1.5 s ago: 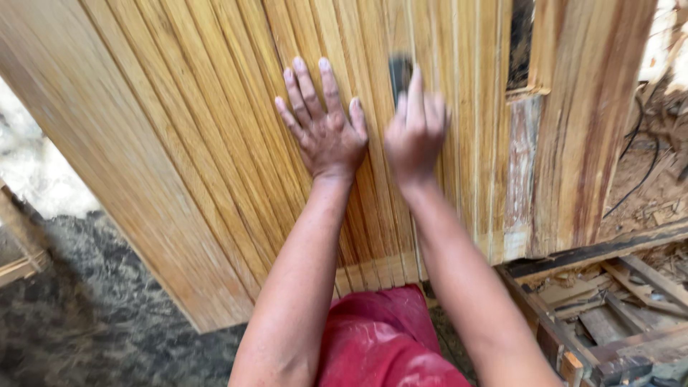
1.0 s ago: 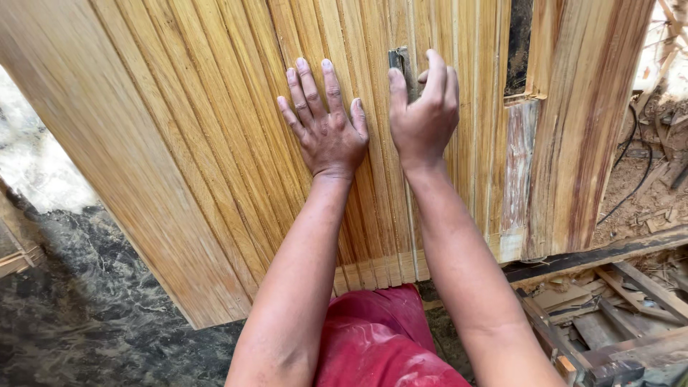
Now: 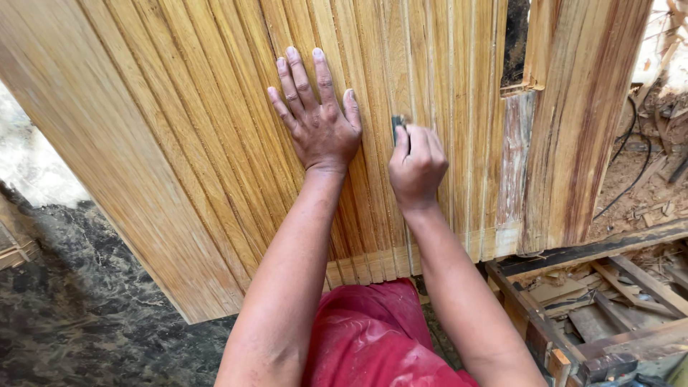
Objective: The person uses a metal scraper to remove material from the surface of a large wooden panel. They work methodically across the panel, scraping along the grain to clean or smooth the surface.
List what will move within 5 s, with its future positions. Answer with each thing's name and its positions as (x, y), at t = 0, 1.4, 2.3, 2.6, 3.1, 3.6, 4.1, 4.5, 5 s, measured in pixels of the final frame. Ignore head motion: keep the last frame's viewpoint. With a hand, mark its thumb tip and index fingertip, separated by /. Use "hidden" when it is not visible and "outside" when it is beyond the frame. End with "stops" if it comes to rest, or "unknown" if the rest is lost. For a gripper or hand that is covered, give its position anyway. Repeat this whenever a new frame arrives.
small dark metal scraper: (398, 129) (403, 146) (406, 156) outside (398, 49) (410, 167) (402, 69) (396, 13) outside
right hand: (403, 105)/(404, 108) (405, 138)/(406, 139) (410, 130)/(410, 128) (402, 28)/(403, 33) (405, 66)/(406, 65) (414, 172)/(413, 174) (409, 87)/(408, 86) (406, 30)/(407, 35) outside

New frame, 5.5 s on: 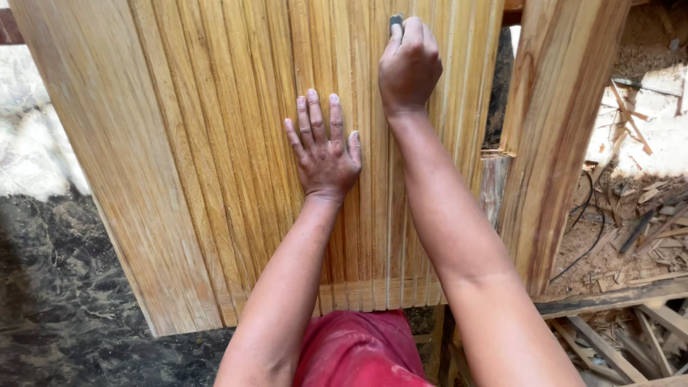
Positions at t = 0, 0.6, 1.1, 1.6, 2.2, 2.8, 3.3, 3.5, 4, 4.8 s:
small dark metal scraper: (396, 24) (382, 44) (382, 63) (384, 63) (386, 17) outside outside outside outside outside
left hand: (353, 133)/(329, 97) (395, 58)/(377, 51) (379, 69)/(378, 79) (382, 55)/(382, 64) (385, 30)/(384, 38) (385, 4)/(385, 9) outside outside outside outside
right hand: (399, 31)/(405, 34) (431, 79)/(465, 55) (429, 77)/(466, 52) (430, 78)/(467, 52) (432, 78)/(469, 52) (433, 73)/(471, 49) (432, 70)/(470, 46) (432, 68)/(469, 42) (431, 65)/(469, 40) (426, 71)/(463, 46)

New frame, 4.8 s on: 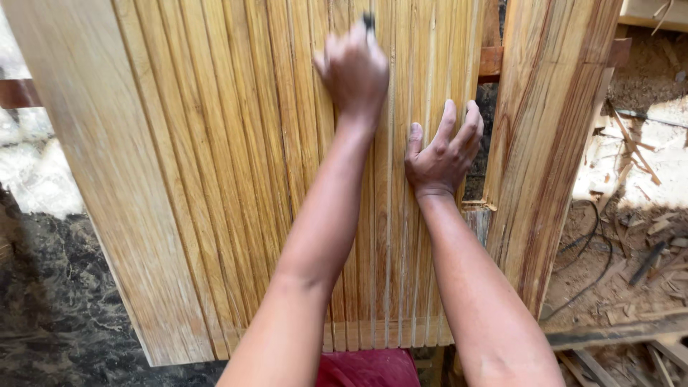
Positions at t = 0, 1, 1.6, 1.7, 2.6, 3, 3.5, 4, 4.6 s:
small dark metal scraper: (369, 23) (374, 107) (376, 92) (380, 38) outside outside outside outside (385, 73)
left hand: (365, 44)/(366, 42) (293, 52)/(241, 12) (292, 46)/(239, 5) (293, 48)/(240, 7) (297, 47)/(243, 4) (297, 42)/outside unknown
right hand: (418, 126)/(454, 103) (372, 120)/(382, 120) (383, 69)/(382, 73) (385, 50)/(385, 55) outside outside outside outside (391, 77)/(390, 80)

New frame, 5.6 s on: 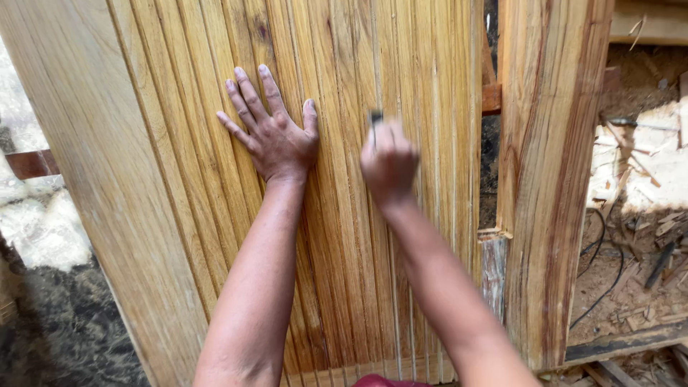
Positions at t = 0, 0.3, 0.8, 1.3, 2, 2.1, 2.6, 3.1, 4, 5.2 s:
small dark metal scraper: (375, 120) (380, 147) (388, 183) (386, 178) outside outside outside (386, 58) (384, 204) (381, 211)
left hand: (305, 99)/(256, 66) (305, 99)/(257, 65) (309, 99)/(259, 66) (307, 100)/(258, 68) (311, 97)/(260, 63) (312, 97)/(261, 61) (314, 94)/(261, 57) (311, 95)/(260, 59) (305, 102)/(259, 72) (306, 113)/(261, 88)
right hand: (377, 127)/(375, 131) (380, 134)/(377, 140) (393, 189)/(390, 190) (394, 169)/(394, 170) (394, 1)/(389, 7) outside (382, 4)/(379, 6) (393, 63)/(395, 65) (393, 226)/(390, 230) (383, 232)/(382, 236)

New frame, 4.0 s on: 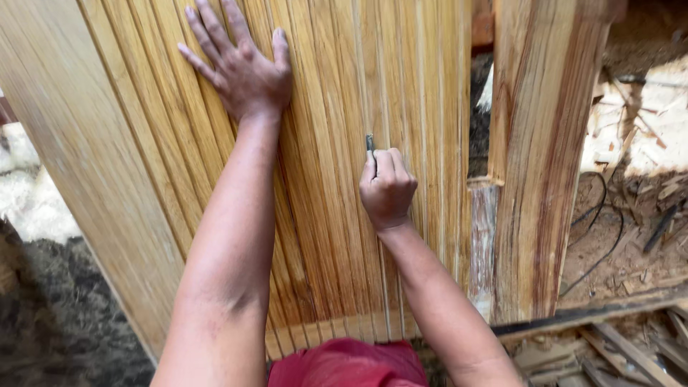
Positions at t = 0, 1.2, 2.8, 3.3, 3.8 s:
small dark metal scraper: (370, 147) (367, 155) (393, 329) (384, 296) (391, 348)
left hand: (274, 31)/outside (276, 45)/(223, 17) unknown
right hand: (380, 171)/(377, 175) (370, 178)/(369, 182) (396, 328)/(397, 330) (390, 306)/(391, 309) (396, 352)/(398, 357)

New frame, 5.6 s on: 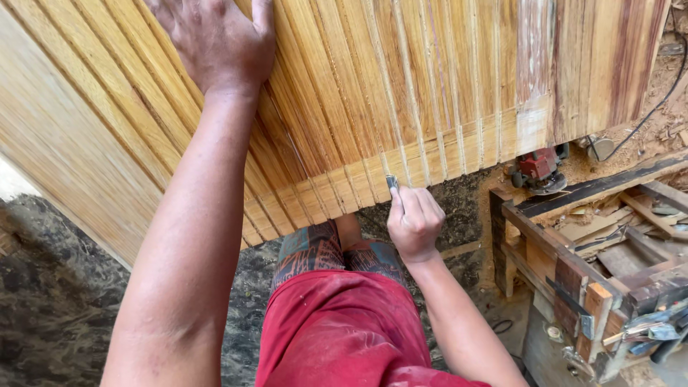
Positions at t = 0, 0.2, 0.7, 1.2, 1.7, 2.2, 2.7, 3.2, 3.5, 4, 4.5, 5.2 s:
small dark metal scraper: (392, 185) (373, 119) (351, 61) (346, 43) (354, 70) (346, 32) outside outside (358, 79) (382, 166) (388, 185) (380, 197)
left hand: outside outside outside outside outside outside outside outside (263, 0)/outside outside outside (384, 212)/(368, 199)
right hand: (395, 185)/(397, 190) (384, 130)/(379, 143) (361, 79)/(360, 88) (355, 55)/(352, 63) (360, 68)/(359, 75) (364, 46)/(352, 45) (346, 2)/(340, 11) outside (365, 78)/(362, 81) (384, 175)/(385, 181) (393, 185)/(394, 189) (385, 201)/(386, 185)

